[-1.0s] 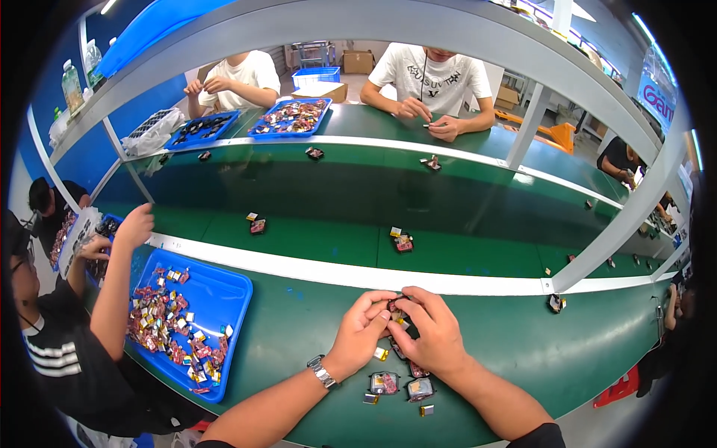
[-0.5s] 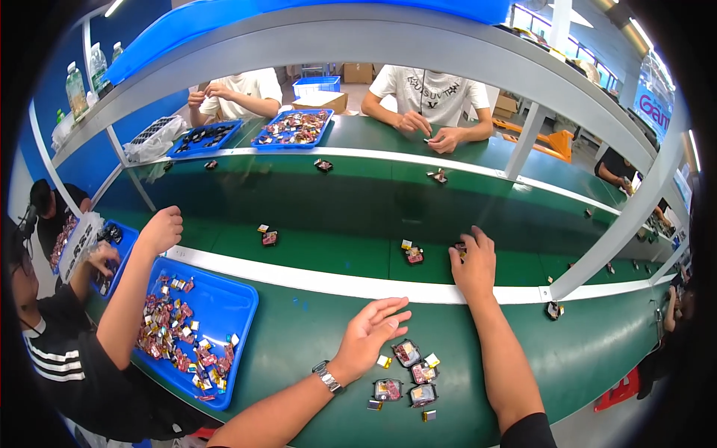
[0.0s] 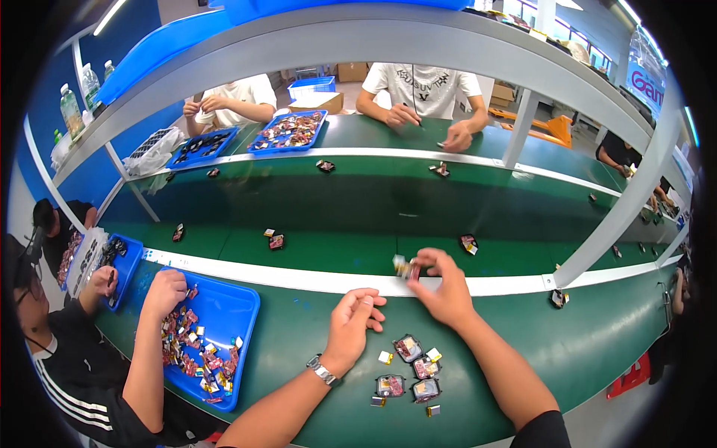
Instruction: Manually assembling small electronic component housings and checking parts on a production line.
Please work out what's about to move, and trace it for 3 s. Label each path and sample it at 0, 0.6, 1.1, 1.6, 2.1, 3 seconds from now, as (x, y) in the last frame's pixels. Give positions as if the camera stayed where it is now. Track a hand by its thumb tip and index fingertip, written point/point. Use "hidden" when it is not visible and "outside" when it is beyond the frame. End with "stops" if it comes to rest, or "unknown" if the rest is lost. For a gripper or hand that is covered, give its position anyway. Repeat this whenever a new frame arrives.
black housing with red circuit board and battery: (409, 270) (399, 312) (403, 313) stops
left hand: (370, 299)/(382, 295) (382, 309)/(392, 294) (388, 319)/(394, 300) (386, 321)/(393, 305) stops
right hand: (412, 287)/(423, 259) (406, 325)/(401, 309) (402, 326)/(402, 319) (401, 330)/(401, 322) (396, 328)/(395, 319) (396, 329)/(394, 319)

